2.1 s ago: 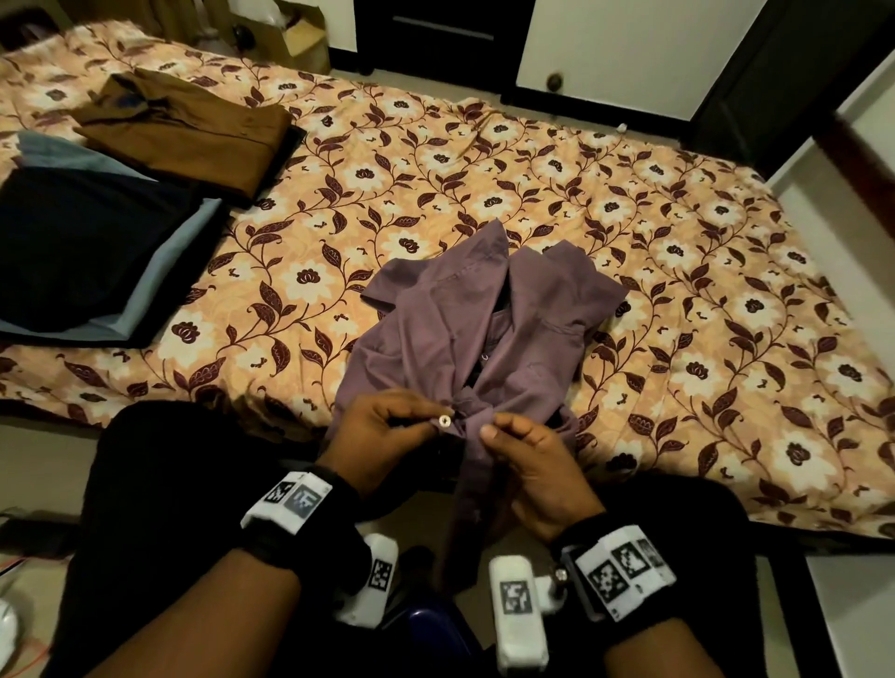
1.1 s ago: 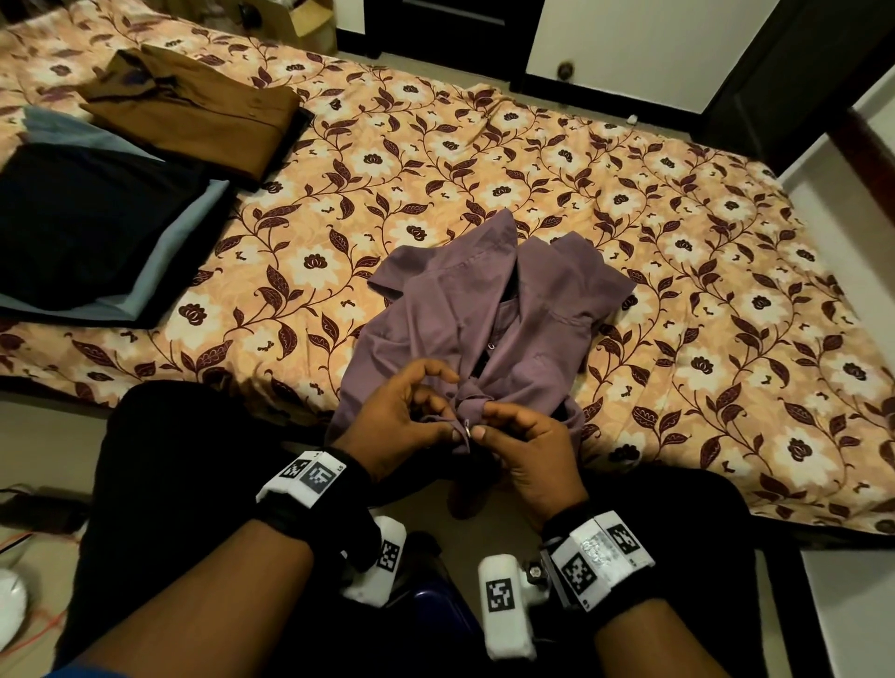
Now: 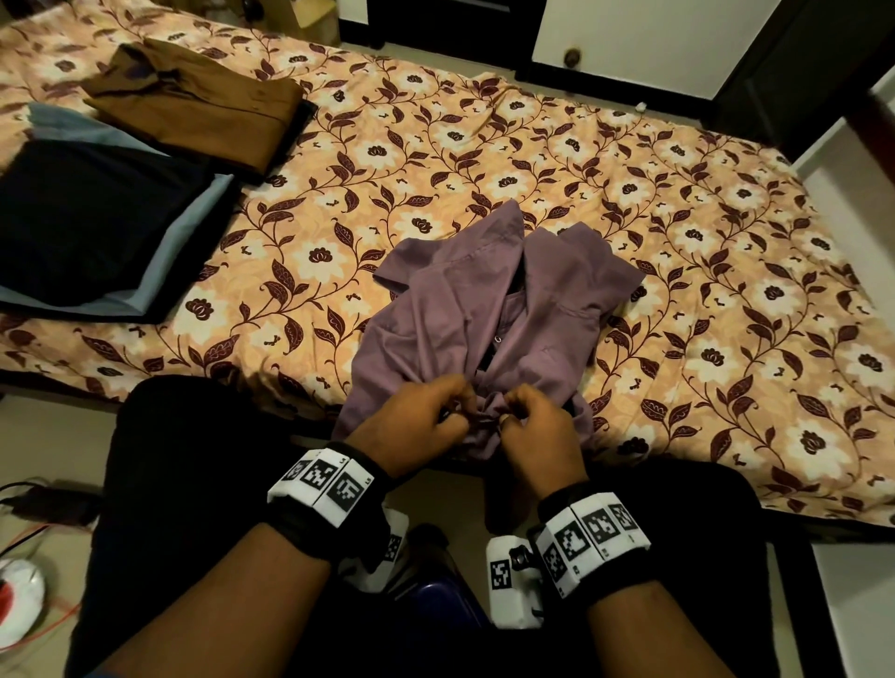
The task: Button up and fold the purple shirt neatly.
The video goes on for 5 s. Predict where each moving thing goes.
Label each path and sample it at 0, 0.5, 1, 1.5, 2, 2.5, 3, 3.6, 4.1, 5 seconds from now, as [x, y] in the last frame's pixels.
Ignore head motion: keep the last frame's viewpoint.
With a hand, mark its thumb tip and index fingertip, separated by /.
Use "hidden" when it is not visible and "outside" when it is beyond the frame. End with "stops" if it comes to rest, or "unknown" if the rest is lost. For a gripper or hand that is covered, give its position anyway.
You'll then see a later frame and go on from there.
purple button-up shirt: [482, 327] [483, 326] [484, 328] [482, 333] [492, 324] [503, 321] [497, 321] [494, 327] [492, 324] [485, 343]
left hand: [462, 418]/[475, 413] [432, 389]/[439, 385] [439, 378]/[445, 360] [361, 324]/[359, 299] [468, 376]/[465, 294] [489, 397]/[482, 307] [486, 410]/[491, 352] [487, 412]/[482, 423] [496, 429]/[493, 430] [469, 435]/[478, 445]
right hand: [509, 411]/[499, 401] [504, 399]/[502, 391] [476, 427]/[485, 402] [506, 412]/[497, 406] [541, 405]/[540, 364] [516, 397]/[517, 357] [505, 419]/[501, 377] [498, 409]/[491, 387] [505, 409]/[500, 408] [505, 436]/[493, 420]

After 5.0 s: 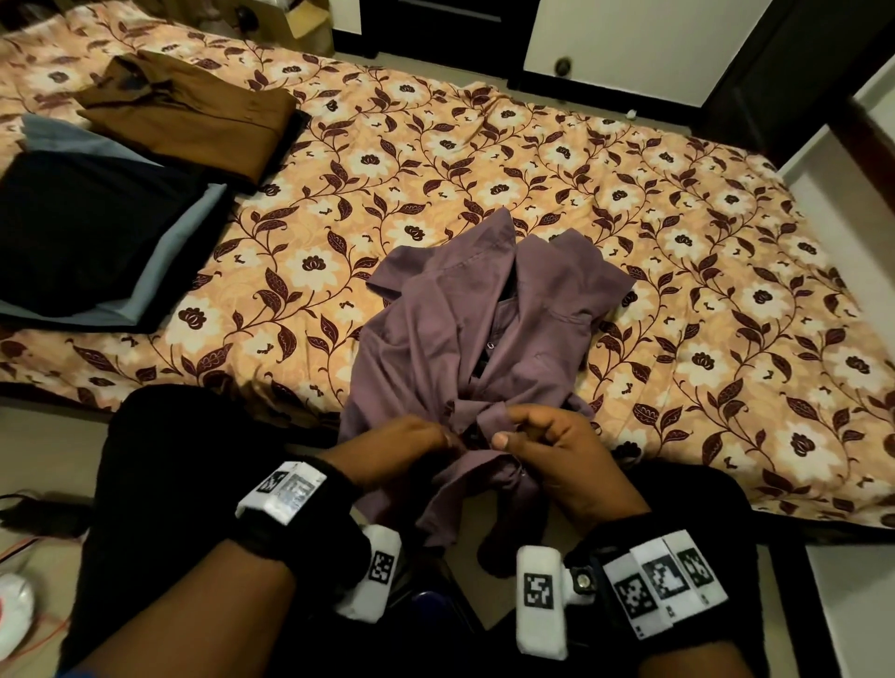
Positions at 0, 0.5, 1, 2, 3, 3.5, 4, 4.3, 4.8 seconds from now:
purple button-up shirt: [475, 350] [473, 354] [474, 348] [473, 344] [473, 341] [471, 342] [473, 338] [480, 333] [495, 327]
left hand: [461, 441]/[471, 451] [441, 489]/[446, 473] [467, 484]/[470, 462] [467, 452]/[470, 450] [456, 442]/[463, 431] [456, 438]/[438, 443] [469, 430]/[466, 432] [453, 389]/[470, 380] [472, 374]/[452, 383]
right hand: [496, 441]/[484, 425] [490, 448]/[487, 452] [495, 437]/[510, 439] [484, 443]/[473, 425] [469, 446]/[463, 433] [460, 444]/[450, 427] [482, 424]/[467, 417] [479, 413]/[469, 401] [508, 403]/[520, 402]

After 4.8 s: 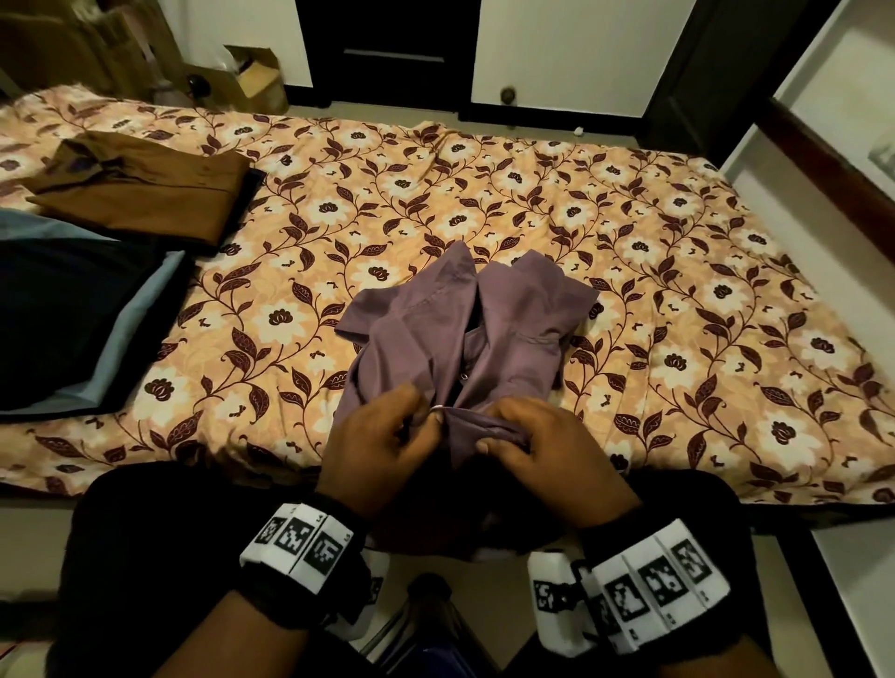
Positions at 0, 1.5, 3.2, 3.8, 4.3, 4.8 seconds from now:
purple button-up shirt: [454, 366] [430, 338] [447, 377] [433, 361] [465, 17] [431, 276]
left hand: [436, 418]/[418, 429] [221, 273]/[199, 265] [323, 334]/[333, 346] [257, 291]/[260, 292] outside [341, 418]/[364, 394]
right hand: [477, 442]/[490, 438] [666, 269]/[664, 235] [680, 347]/[715, 334] [694, 297]/[711, 320] unknown

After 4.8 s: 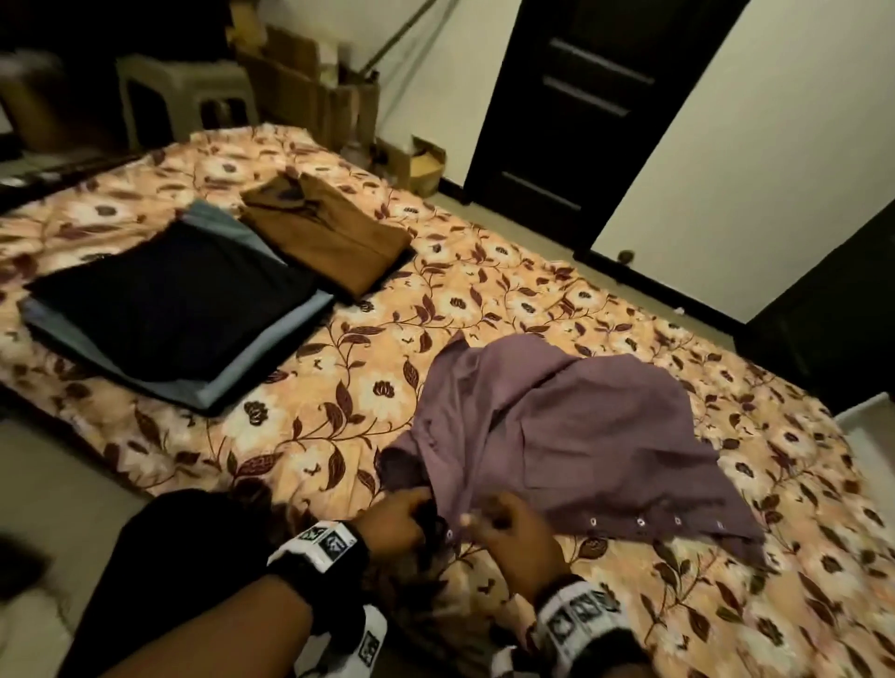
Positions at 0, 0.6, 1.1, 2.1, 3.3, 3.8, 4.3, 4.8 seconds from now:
purple button-up shirt: [566, 440] [529, 431] [532, 434] [559, 434] [622, 520] [600, 584] [552, 561] [566, 558]
left hand: [417, 540]/[448, 524] [383, 446]/[393, 437] [361, 419]/[357, 404] [503, 376]/[519, 374] [539, 557]/[513, 550] [521, 631]/[449, 594] [375, 514]/[369, 508] [392, 422]/[409, 407]
right hand: [446, 527]/[458, 506] [447, 479]/[437, 460] [441, 471]/[443, 475] [644, 441]/[635, 436] [839, 625]/[807, 585] outside outside/[763, 673] outside/[824, 648]

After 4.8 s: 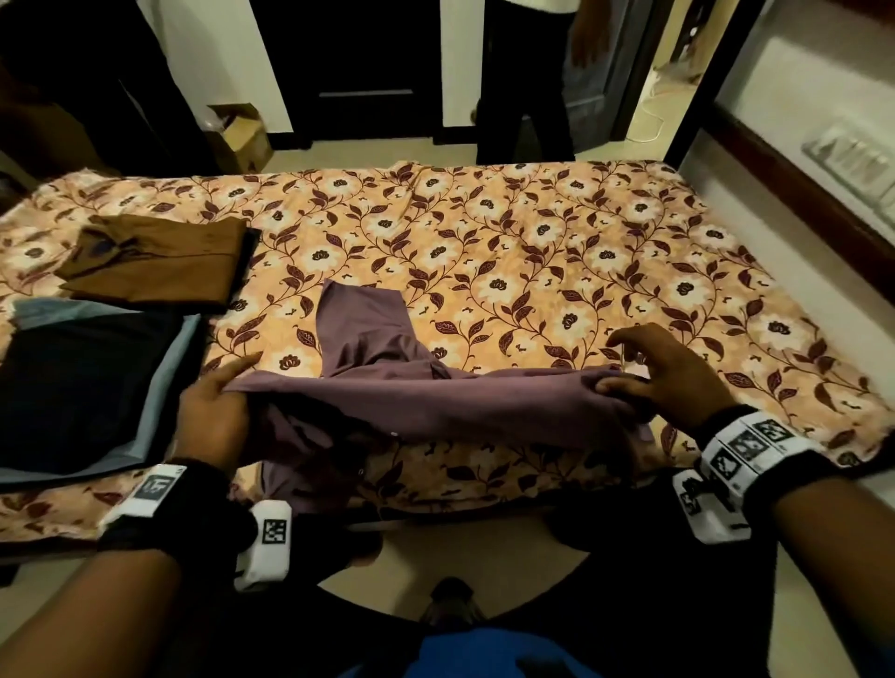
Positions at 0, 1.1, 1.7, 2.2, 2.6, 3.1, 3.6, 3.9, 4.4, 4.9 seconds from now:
purple button-up shirt: [420, 398] [411, 398] [425, 447] [334, 34] [451, 245] [469, 308] [461, 314] [464, 330] [446, 323] [446, 323]
left hand: [249, 384]/[265, 366] [241, 428]/[226, 396] unknown
right hand: [599, 380]/[605, 353] [538, 409]/[553, 393] [616, 498]/[636, 488] outside/[622, 7] [615, 273]/[618, 269] [643, 370]/[657, 381] [672, 377]/[678, 376] [653, 389]/[673, 372] [486, 400]/[501, 366] [522, 390]/[538, 359]

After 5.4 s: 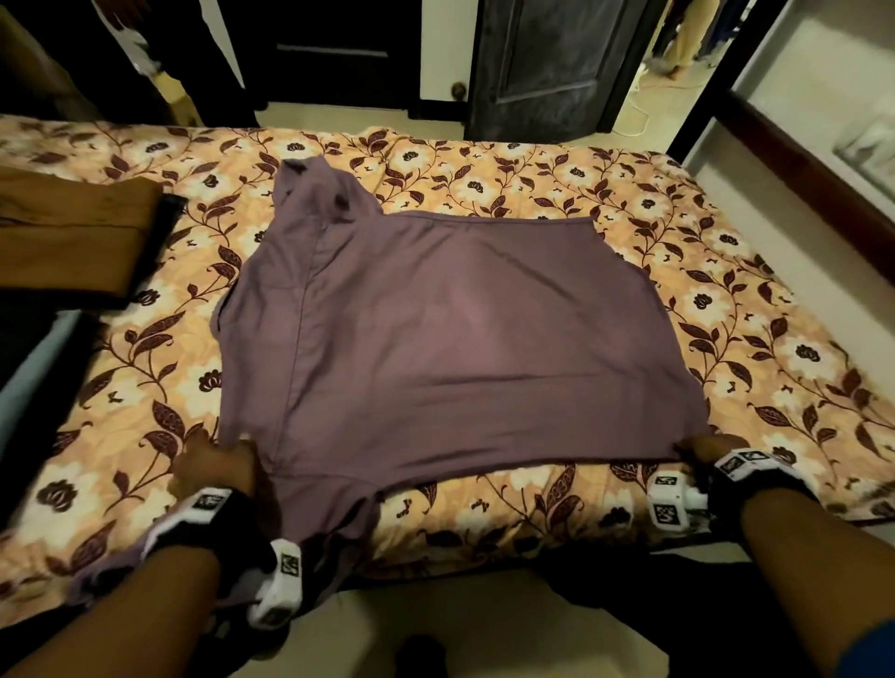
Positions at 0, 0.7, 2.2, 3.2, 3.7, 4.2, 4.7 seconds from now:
purple button-up shirt: [441, 347] [443, 376] [441, 350] [443, 357] [445, 353] [458, 335] [458, 335]
left hand: [242, 449]/[213, 449] [323, 380]/[294, 352] [397, 351]/[369, 337] unknown
right hand: [682, 454]/[695, 448] [676, 403]/[703, 397] [659, 312]/[666, 319] [654, 308]/[664, 320] [658, 324]/[667, 323] [565, 446]/[580, 411] [590, 337]/[613, 333]

